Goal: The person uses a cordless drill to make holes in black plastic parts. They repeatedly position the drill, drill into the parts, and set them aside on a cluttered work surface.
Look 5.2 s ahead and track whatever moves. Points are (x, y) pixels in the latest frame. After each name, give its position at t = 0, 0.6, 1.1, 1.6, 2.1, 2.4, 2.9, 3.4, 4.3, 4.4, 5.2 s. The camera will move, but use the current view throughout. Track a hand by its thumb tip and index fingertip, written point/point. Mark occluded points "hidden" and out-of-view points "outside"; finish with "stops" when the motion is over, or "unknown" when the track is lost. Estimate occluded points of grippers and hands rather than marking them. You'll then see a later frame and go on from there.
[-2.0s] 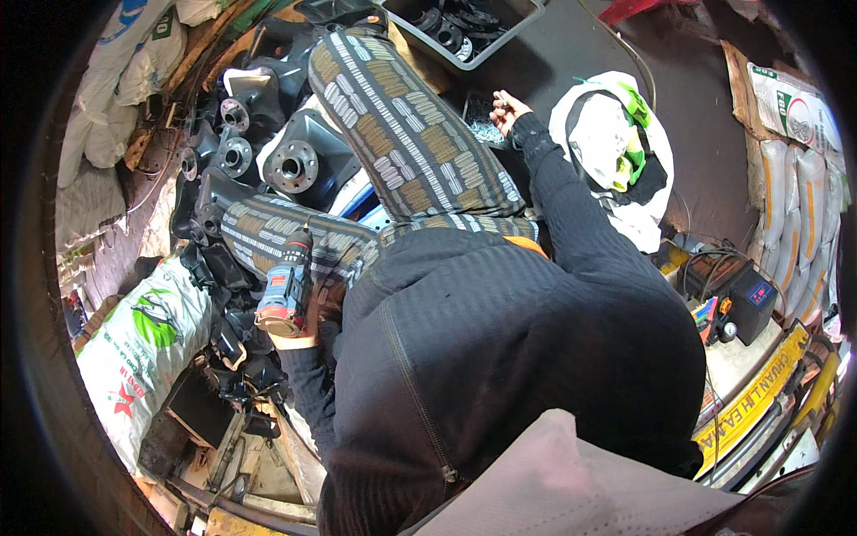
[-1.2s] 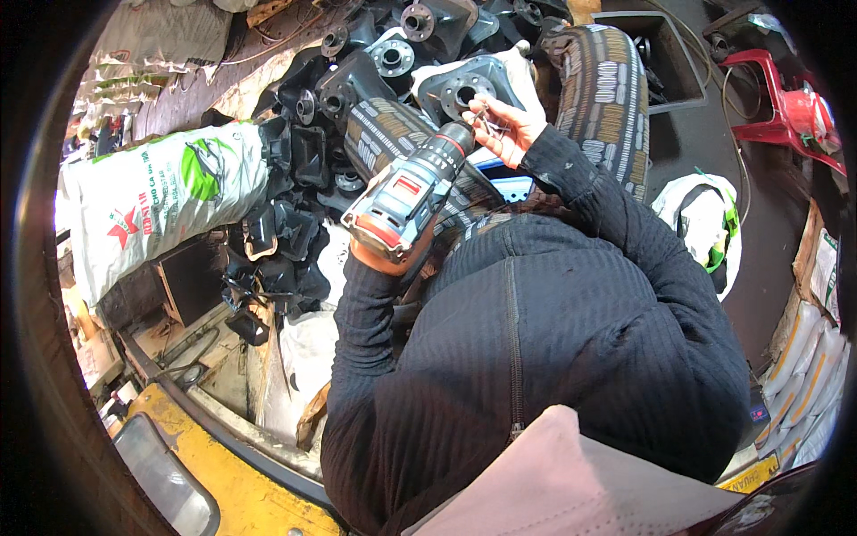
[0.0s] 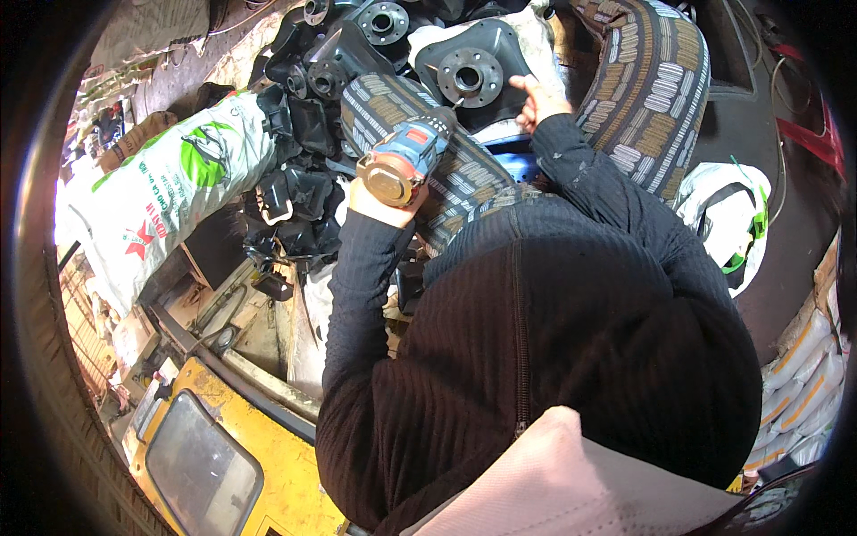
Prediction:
blue and red cordless drill: (406, 157) (411, 154) (408, 145) (459, 209) stops
black plastic horn with flange: (469, 70) (471, 71) (469, 69) (433, 54) (297, 108) (307, 78) hidden hidden hidden hidden hidden
black square plastic horn: hidden hidden hidden hidden hidden hidden (411, 203) (404, 222) (491, 83) (495, 84) (484, 80)
round black flange with holes: hidden hidden hidden hidden hidden hidden hidden hidden hidden (673, 39) (528, 30)
left hand: (419, 186)/(396, 152) (421, 174)/(422, 132) (423, 170)/(408, 147) (413, 196)/(369, 156) (293, 130)/(302, 127) (306, 97)/(320, 86) (422, 215)/(422, 212) (399, 240)/(389, 228) (517, 130)/(516, 97) (488, 127)/(485, 99) (438, 184)/(443, 161)
right hand: (525, 82)/(513, 83) (484, 84)/(485, 93) (484, 80)/(487, 87) (487, 45)/(499, 50) (492, 77)/(480, 74) (564, 91)/(550, 69) (542, 90)/(518, 46) (557, 74)/(527, 45) (695, 56)/(693, 53) (686, 49)/(687, 50) (559, 51)/(557, 28)

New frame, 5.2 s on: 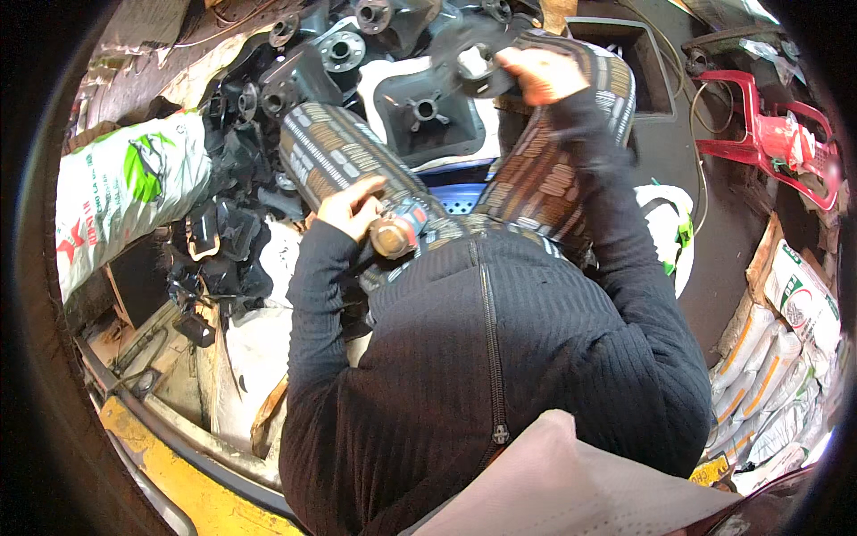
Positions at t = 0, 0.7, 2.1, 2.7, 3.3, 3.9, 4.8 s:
blue and red cordless drill: (399, 228) (404, 239) (361, 202) (381, 207) (328, 178) (330, 130) (319, 108)
black square plastic horn: (427, 115) (427, 115) (427, 115) (427, 115) (427, 115) (426, 97) (431, 101)
round black flange with holes: (474, 60) (433, 105) (425, 109) (425, 109) (425, 109) (422, 110) (416, 109)
left hand: (374, 206)/(380, 184) (389, 263)/(392, 206) (383, 225)/(382, 194) (382, 204)/(386, 173) (355, 197)/(351, 169) (347, 157)/(349, 124) (340, 139)/(334, 124)
right hand: (499, 79)/(500, 59) (438, 97)/(453, 90) (445, 110)/(425, 110) (436, 118)/(421, 121) (461, 100)/(460, 104) (435, 105)/(437, 110) (424, 101)/(428, 107)

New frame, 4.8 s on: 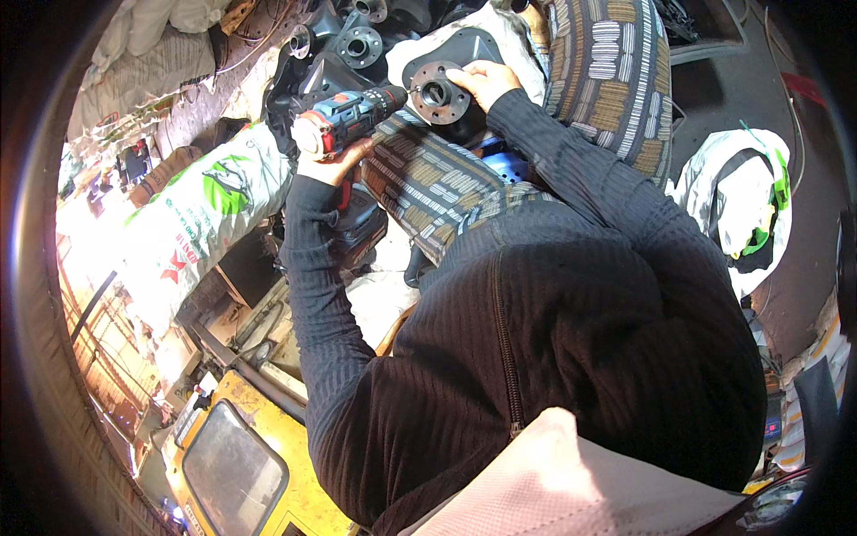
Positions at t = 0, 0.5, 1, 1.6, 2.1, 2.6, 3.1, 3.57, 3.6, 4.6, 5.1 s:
blue and red cordless drill: (343, 121) (359, 115) (368, 126) (381, 181) (383, 193) (378, 198) (359, 170) (361, 130) (361, 130) (383, 113) (395, 116)
handful of small metal screws: hidden hidden hidden (515, 99) hidden hidden hidden (478, 49) (478, 50) (476, 55) (476, 62)
left hand: (368, 147)/(360, 133) (380, 142)/(372, 107) (385, 156)/(369, 127) (410, 205)/(399, 176) (411, 227)/(392, 197) (393, 242)/(381, 206) (385, 206)/(369, 177) (387, 159)/(376, 126) (388, 158)/(378, 125) (388, 148)/(376, 119) (395, 151)/(404, 114)
right hand: (449, 77)/(461, 79) (461, 80)/(474, 81) (465, 87)/(473, 86) (500, 74)/(489, 67) (482, 122)/(463, 90) (486, 153)/(452, 128) (508, 60)/(501, 69) (466, 63)/(481, 77) (466, 63)/(481, 78) (466, 68)/(473, 83) (467, 73)/(473, 88)

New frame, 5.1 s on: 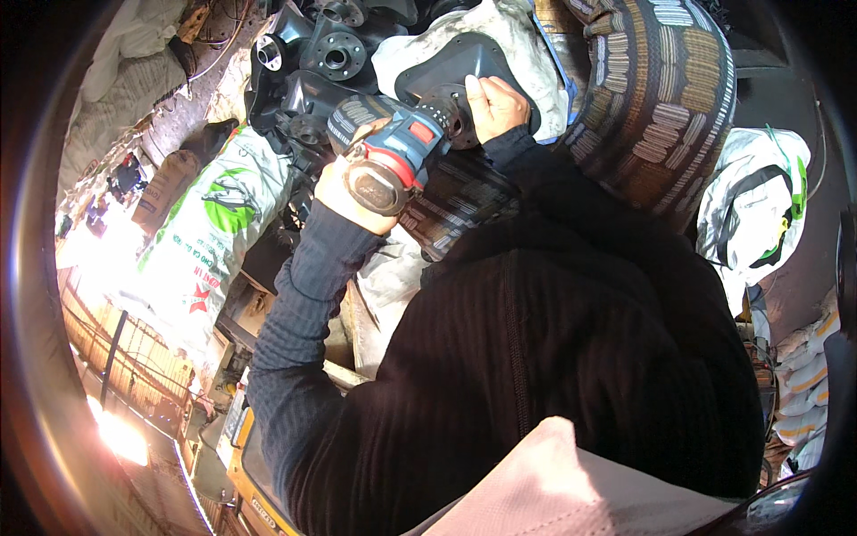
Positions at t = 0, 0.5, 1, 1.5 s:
blue and red cordless drill: (396, 155) (391, 117) (382, 114) (414, 245)
black square plastic horn: (466, 80) (461, 80) (459, 75) (450, 98)
handful of small metal screws: (478, 67) (475, 54) (475, 53) (512, 116)
left hand: (403, 195)/(406, 151) (402, 154)/(390, 114) (397, 139)/(395, 114) (448, 263)/(435, 244)
right hand: (469, 83)/(477, 96) (464, 69)/(470, 79) (461, 70)/(469, 79) (505, 103)/(488, 76)

